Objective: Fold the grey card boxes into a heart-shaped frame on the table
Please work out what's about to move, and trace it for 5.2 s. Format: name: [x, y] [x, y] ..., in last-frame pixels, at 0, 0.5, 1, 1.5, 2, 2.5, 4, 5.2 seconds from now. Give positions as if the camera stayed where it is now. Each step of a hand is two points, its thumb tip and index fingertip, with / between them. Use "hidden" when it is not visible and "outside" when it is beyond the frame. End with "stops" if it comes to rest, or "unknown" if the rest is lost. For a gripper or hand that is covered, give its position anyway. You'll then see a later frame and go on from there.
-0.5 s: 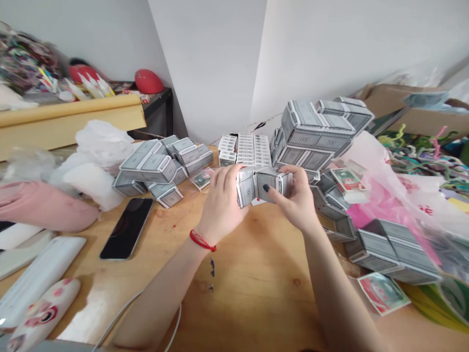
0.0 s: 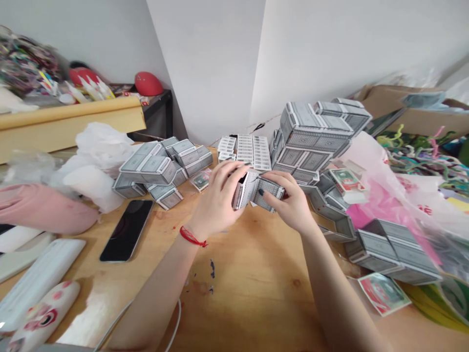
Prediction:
grey folded playing-card box assembly: [258, 191] [259, 194] [243, 197] [244, 211] [241, 210] [239, 211] [243, 214] [245, 229]
left hand: [244, 199]/[253, 170] [251, 208]/[251, 176] [239, 198]/[236, 168] [249, 209]/[251, 183] [248, 209]/[250, 184] [245, 206]/[249, 185] [244, 206]/[244, 185] [231, 214]/[242, 194]
right hand: [266, 193]/[262, 179] [268, 195]/[263, 180] [258, 190]/[250, 181] [252, 191]/[243, 182] [251, 191]/[243, 180] [251, 191]/[244, 179] [247, 201]/[247, 177] [234, 224]/[236, 191]

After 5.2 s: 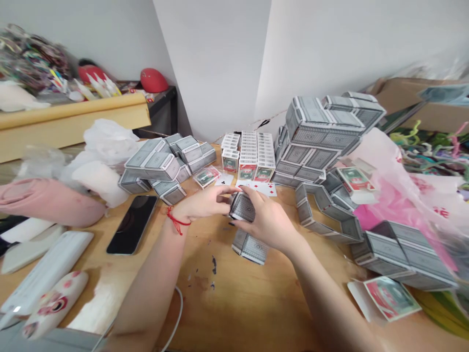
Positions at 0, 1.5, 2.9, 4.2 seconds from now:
grey folded playing-card box assembly: [247, 227] [253, 235] [248, 221] [257, 209]
left hand: [233, 211]/[244, 192] [238, 203]/[239, 210] [253, 210]/[258, 183] [263, 210]/[259, 174]
right hand: [236, 222]/[238, 188] [238, 211]/[234, 198] [248, 223]/[248, 182] [264, 202]/[255, 188]

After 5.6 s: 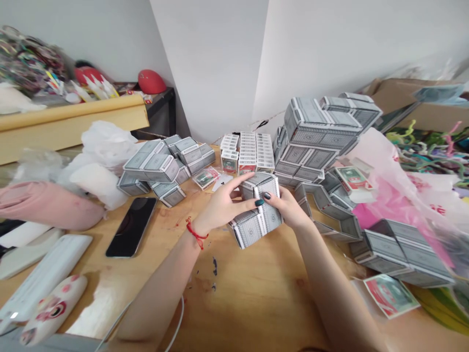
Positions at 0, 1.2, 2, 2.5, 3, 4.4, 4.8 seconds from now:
grey folded playing-card box assembly: [257, 210] [260, 212] [257, 209] [257, 208] [253, 199] [256, 186] [245, 193]
left hand: [258, 202]/[257, 176] [250, 193]/[255, 180] [259, 197]/[256, 173] [259, 197]/[256, 174] [261, 216]/[256, 183] [251, 185]/[240, 170] [240, 175]/[240, 162]
right hand: [263, 196]/[255, 187] [262, 191]/[255, 191] [263, 193]/[257, 183] [264, 194]/[258, 181] [249, 219]/[253, 181] [257, 197]/[270, 165] [252, 204]/[260, 171]

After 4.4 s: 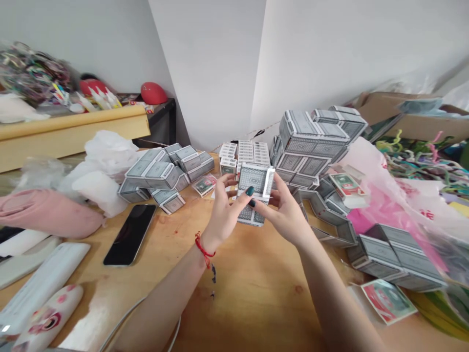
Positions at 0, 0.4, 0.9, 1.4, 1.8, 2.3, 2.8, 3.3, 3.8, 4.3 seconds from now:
grey folded playing-card box assembly: [254, 193] [243, 199] [243, 198] [242, 196] [244, 198] [246, 195] [250, 196] [254, 191] [249, 192] [247, 192]
left hand: [249, 191]/[239, 177] [238, 181]/[238, 169] [238, 183]/[239, 171] [242, 203]/[235, 176] [239, 205]/[240, 179] [248, 203]/[237, 178] [253, 209]/[248, 186] [254, 203]/[246, 182] [259, 208]/[251, 182] [258, 209]/[247, 178]
right hand: [255, 202]/[267, 172] [250, 210]/[258, 178] [251, 210]/[258, 177] [248, 218]/[251, 182] [250, 220]/[250, 184] [255, 213]/[260, 179] [262, 208]/[263, 178] [265, 198]/[264, 175] [263, 203]/[265, 176] [256, 206]/[264, 175]

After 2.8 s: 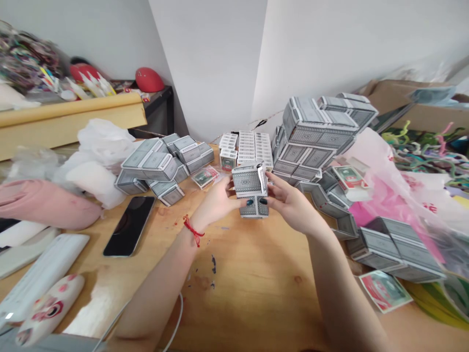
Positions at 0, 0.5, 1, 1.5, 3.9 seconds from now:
left hand: [254, 202]/[249, 178] [255, 195]/[247, 173] [260, 201]/[252, 174] [259, 202]/[247, 169] [252, 204]/[242, 162]
right hand: [263, 200]/[264, 169] [267, 190]/[265, 167] [264, 195]/[266, 168] [257, 199]/[265, 167] [256, 202]/[266, 169]

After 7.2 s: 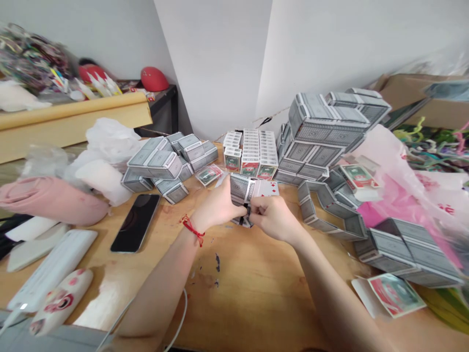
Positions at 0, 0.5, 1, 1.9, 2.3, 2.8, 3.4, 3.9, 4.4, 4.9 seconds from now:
grey folded playing-card box assembly: [243, 197] [242, 196] [242, 195] [244, 198] [244, 193] [247, 188] [254, 152] [266, 152] [271, 154] [273, 154]
left hand: [245, 210]/[243, 186] [244, 208]/[243, 182] [245, 206]/[243, 182] [247, 210]/[245, 185] [247, 198]/[245, 178] [247, 186]/[237, 167] [256, 194]/[228, 156] [257, 201]/[231, 166] [259, 208]/[237, 176] [259, 208]/[241, 174]
right hand: [256, 217]/[261, 220] [251, 214]/[255, 213] [253, 210]/[254, 210] [255, 211]/[254, 212] [260, 200]/[258, 195] [263, 197]/[268, 186] [265, 204]/[274, 166] [269, 202]/[283, 171] [269, 199]/[284, 175] [266, 205]/[285, 179]

